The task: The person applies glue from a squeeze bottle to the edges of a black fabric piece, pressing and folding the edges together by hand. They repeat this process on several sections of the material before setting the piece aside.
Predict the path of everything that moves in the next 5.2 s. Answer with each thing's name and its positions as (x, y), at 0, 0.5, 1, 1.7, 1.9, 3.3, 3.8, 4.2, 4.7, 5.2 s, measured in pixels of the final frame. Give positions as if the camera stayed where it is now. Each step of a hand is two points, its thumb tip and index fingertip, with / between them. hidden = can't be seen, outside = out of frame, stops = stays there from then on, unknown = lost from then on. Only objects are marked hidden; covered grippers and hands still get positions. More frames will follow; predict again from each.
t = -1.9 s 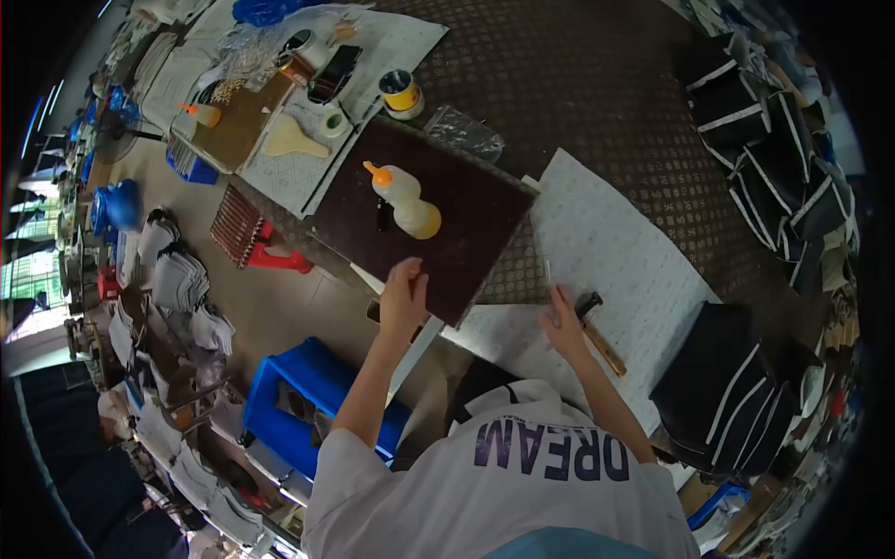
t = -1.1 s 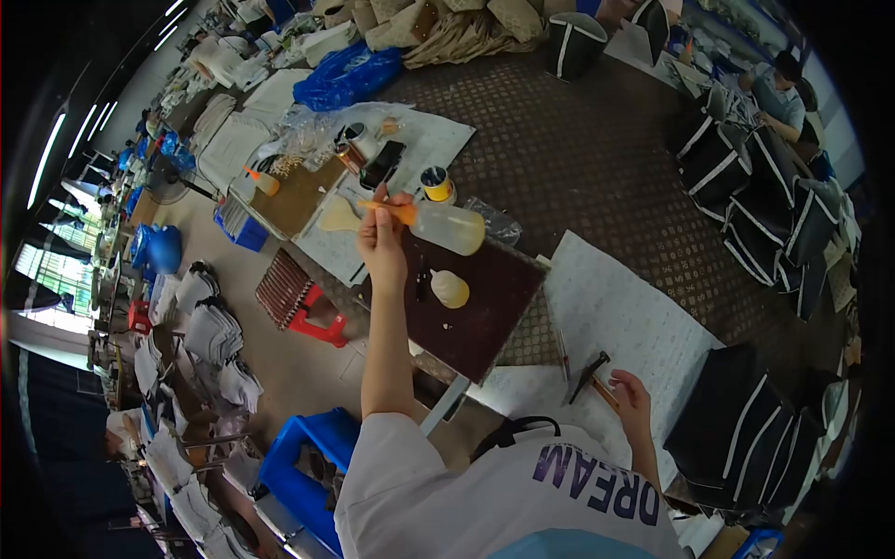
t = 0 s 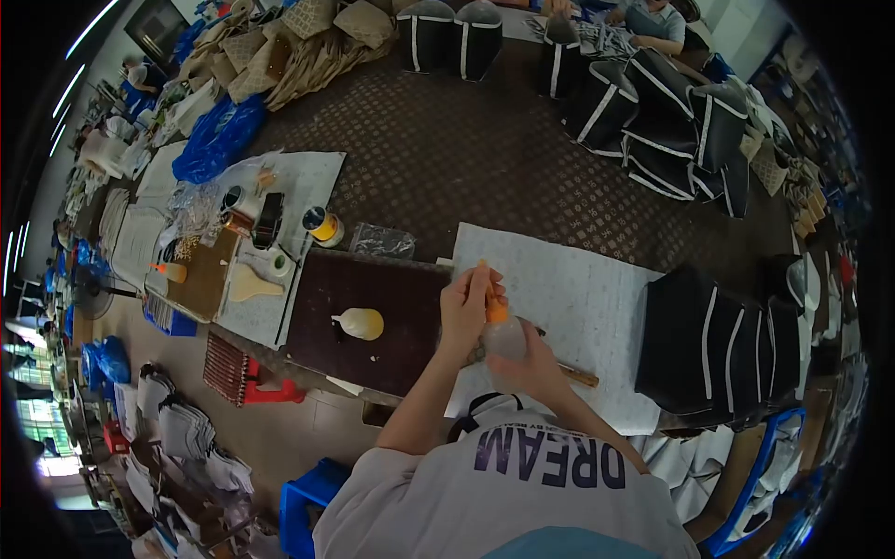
clear squeeze bottle with orange nozzle: (502, 333) (501, 330) (499, 328) (516, 355) (500, 367) (483, 377) (498, 378) (499, 378) (503, 376) (481, 372)
left hand: (482, 266)/(499, 279) (478, 270)/(493, 276) (450, 280)/(470, 291) (460, 341)/(476, 345) (437, 341)/(455, 347) (306, 358)/(290, 357) (372, 360)/(367, 359) (348, 351)/(348, 352) (283, 355)/(282, 356) (286, 351)/(281, 354)
right hand: (491, 358)/(511, 323) (488, 358)/(518, 314) (494, 355)/(508, 310) (524, 375)/(501, 344) (499, 390)/(487, 351) (473, 398)/(482, 359) (489, 402)/(500, 363) (488, 400)/(499, 363) (491, 397)/(501, 361) (473, 396)/(483, 357)

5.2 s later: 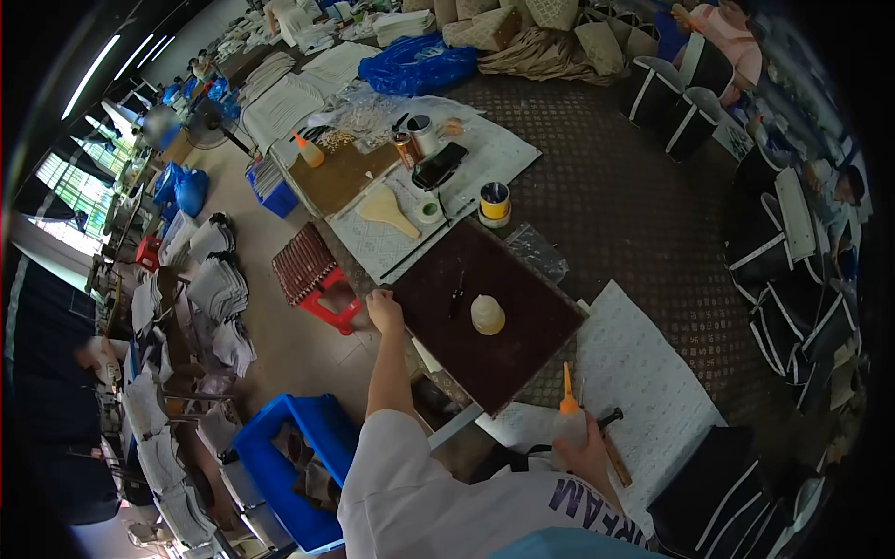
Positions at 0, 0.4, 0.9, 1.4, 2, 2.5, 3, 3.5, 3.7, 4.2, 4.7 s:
clear squeeze bottle with orange nozzle: (571, 423) (614, 446) (593, 442) (602, 446) (631, 454) (707, 540) outside (769, 536) (759, 533) (745, 555) outside
hammer with wooden handle: (613, 449) (613, 449) (613, 449) (613, 449) (613, 449) (613, 449) (613, 449) (608, 471) (605, 444) (569, 392) (569, 392)
left hand: (390, 292)/(383, 291) (366, 290)/(366, 287) (386, 374)/(384, 371) (429, 399)/(419, 402) (433, 380)/(429, 376) (629, 457)/(641, 451) (713, 504)/(722, 488) (597, 483)/(600, 467) (587, 471)/(593, 461) (592, 428)/(592, 420) (580, 409)/(574, 402)
right hand: (558, 442)/(582, 412) (600, 458)/(622, 439) (583, 450)/(602, 428) (589, 455)/(611, 432) (635, 458)/(633, 441) outside/(709, 528) outside (767, 553)/(766, 531) (752, 553)/(754, 530) outside/(740, 554) outside

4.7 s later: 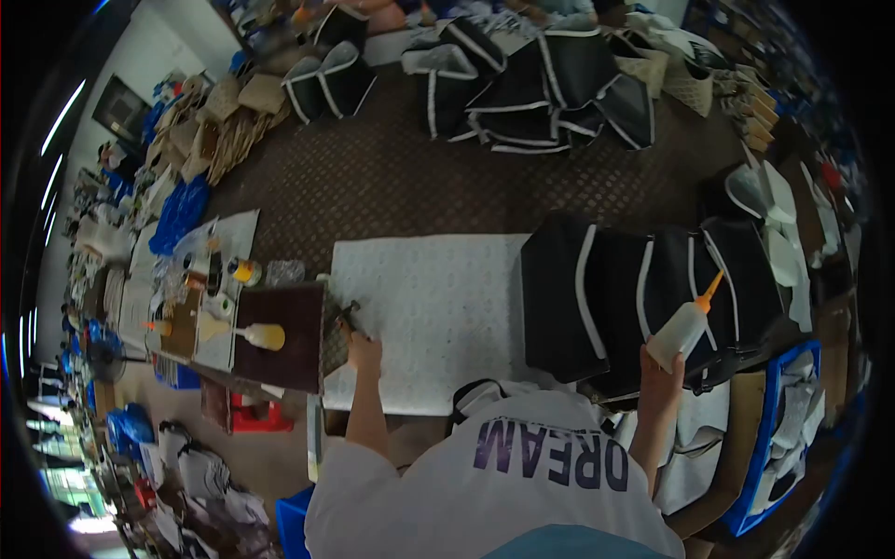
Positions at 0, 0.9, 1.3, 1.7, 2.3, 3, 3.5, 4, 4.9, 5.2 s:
clear squeeze bottle with orange nozzle: (678, 333) (690, 333) (630, 303) (548, 296) (556, 219) (666, 246) (657, 236) (594, 187) (561, 177) (560, 183)
black fabric piece with white trim: (559, 296) (526, 289) (460, 296) (467, 298) (466, 248) (417, 266) (440, 283) (400, 247) (445, 306) (445, 307)
left hand: (373, 341)/(363, 341) (496, 300)/(494, 263) (445, 333)/(425, 323) (452, 324)/(437, 323) (439, 265)/(448, 265) (347, 246)/(373, 229) (416, 323)/(433, 307) (369, 286)/(389, 274) (446, 338)/(469, 349) (450, 338)/(468, 345)
right hand: (682, 359)/(672, 336) (690, 357)/(689, 335) (631, 329)/(633, 306) (550, 318)/(554, 314) (568, 241)/(563, 233) (700, 262)/(681, 241) (698, 251)/(675, 214) (593, 198)/(616, 144) (557, 175)/(577, 147) (552, 177)/(580, 160)

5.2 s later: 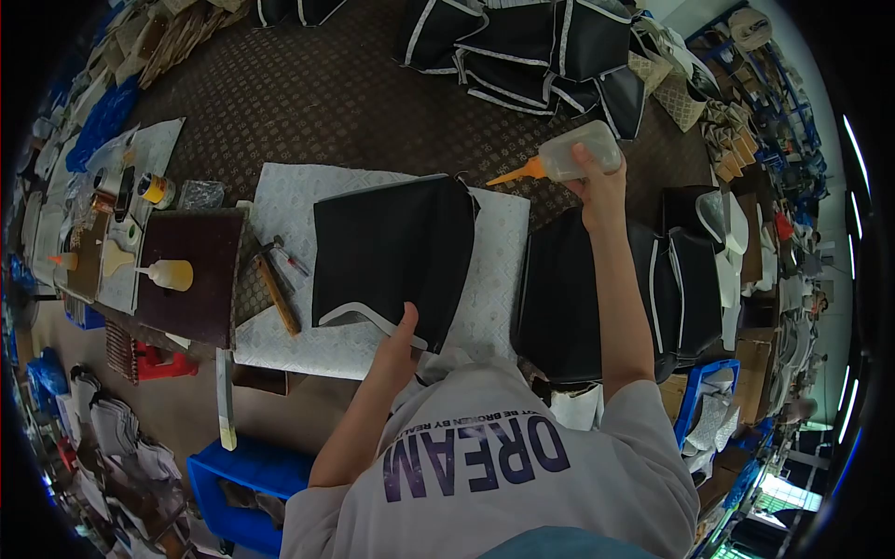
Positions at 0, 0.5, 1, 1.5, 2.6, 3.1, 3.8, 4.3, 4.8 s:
clear squeeze bottle with orange nozzle: (575, 154) (559, 151) (529, 140) (548, 171) (554, 197) (563, 247) (634, 140) (570, 114) (562, 123)
black fabric piece with white trim: (393, 260) (393, 260) (395, 261) (399, 258) (403, 239) (406, 235) (406, 203) (411, 287) (410, 281)
left hand: (408, 305)/(422, 312) (400, 307)/(415, 313) (409, 306)/(423, 311) (415, 299)/(438, 302) (409, 275)/(440, 272) (418, 263)/(449, 259) (376, 158)/(370, 139) (434, 195)/(432, 187) (432, 182)/(431, 178)
right hand: (576, 145)/(599, 137) (563, 150)/(575, 130) (518, 144)/(552, 109) (548, 163)/(561, 146) (563, 183)/(568, 180) (570, 243)/(585, 221) (680, 155)/(642, 116) (571, 107)/(610, 84) (555, 114)/(606, 87)

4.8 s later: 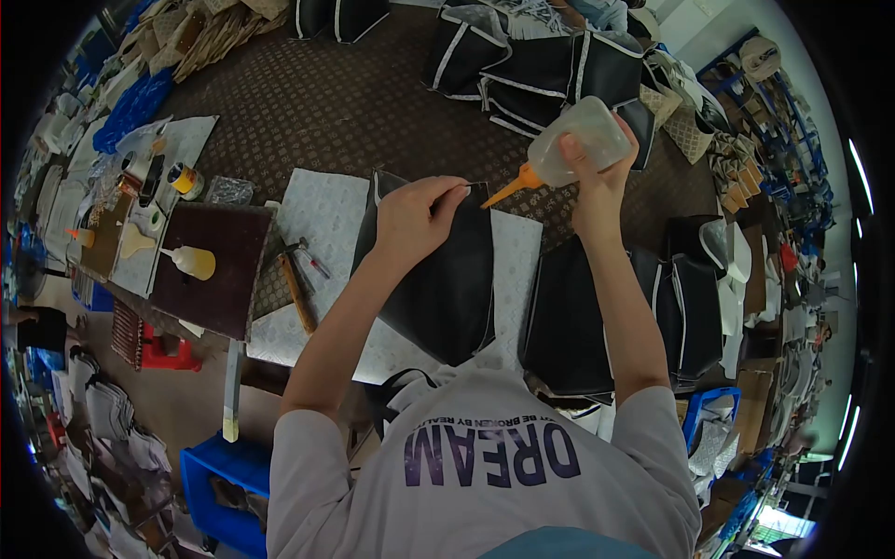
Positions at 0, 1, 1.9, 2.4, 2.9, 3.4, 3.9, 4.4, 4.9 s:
clear squeeze bottle with orange nozzle: (575, 145) (575, 154) (578, 284) (649, 275) (675, 272) (628, 184) (590, 176) (582, 176) (590, 218)
black fabric piece with white trim: (436, 277) (440, 264) (452, 235) (454, 214) (451, 195) (449, 224) (446, 240) (446, 241) (457, 224)
left hand: (463, 191)/(461, 187) (461, 172)/(459, 168) (444, 145)/(440, 145) (434, 260)/(400, 257) (360, 181)/(399, 171) (439, 250)/(458, 259) (445, 281)/(458, 294) (447, 280)/(460, 293) (459, 259)/(479, 266)
right hand: (569, 136)/(612, 116) (564, 146)/(612, 130) (547, 300)/(611, 260) (663, 276)/(668, 268) (692, 276)/(681, 263) (629, 184)/(655, 176) (584, 171)/(618, 165) (576, 166)/(607, 165) (597, 203)/(602, 210)

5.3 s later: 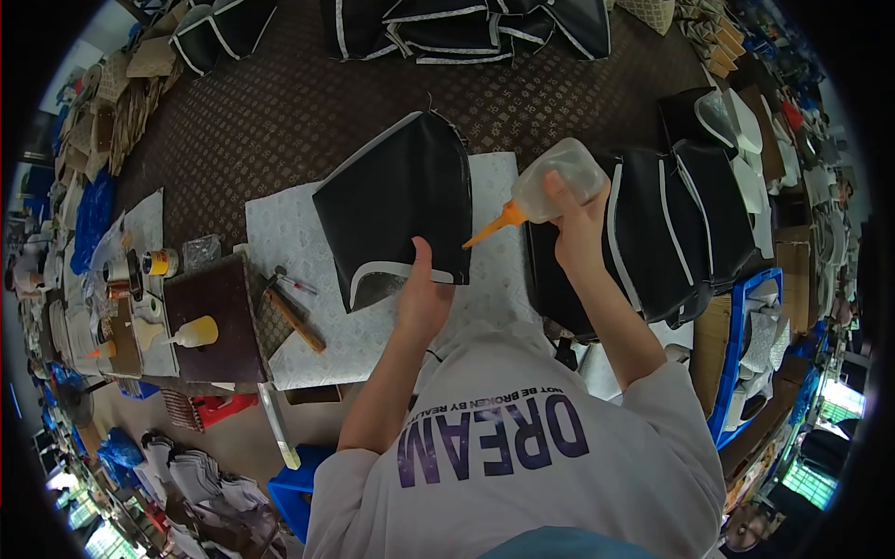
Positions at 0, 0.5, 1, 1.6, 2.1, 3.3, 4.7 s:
clear squeeze bottle with orange nozzle: (554, 183) (603, 153) (547, 57) (523, 68) (513, 139) (491, 72) (467, 213)
black fabric piece with white trim: (396, 204) (386, 189) (400, 267) (402, 284) (403, 256) (401, 261) (131, 190)
left hand: (414, 239)/(446, 225) (422, 245)/(409, 218) (370, 182)/(367, 169) (388, 187)/(386, 178) (373, 153)/(374, 145) (365, 154)/(369, 151) (108, 226)/(110, 221)
right hand: (553, 176)/(579, 160) (637, 155)/(606, 129) (547, 48)/(585, 17) (504, 68)/(578, 17) (484, 154)/(562, 72) (465, 78)/(549, 17) (489, 180)/(484, 186)

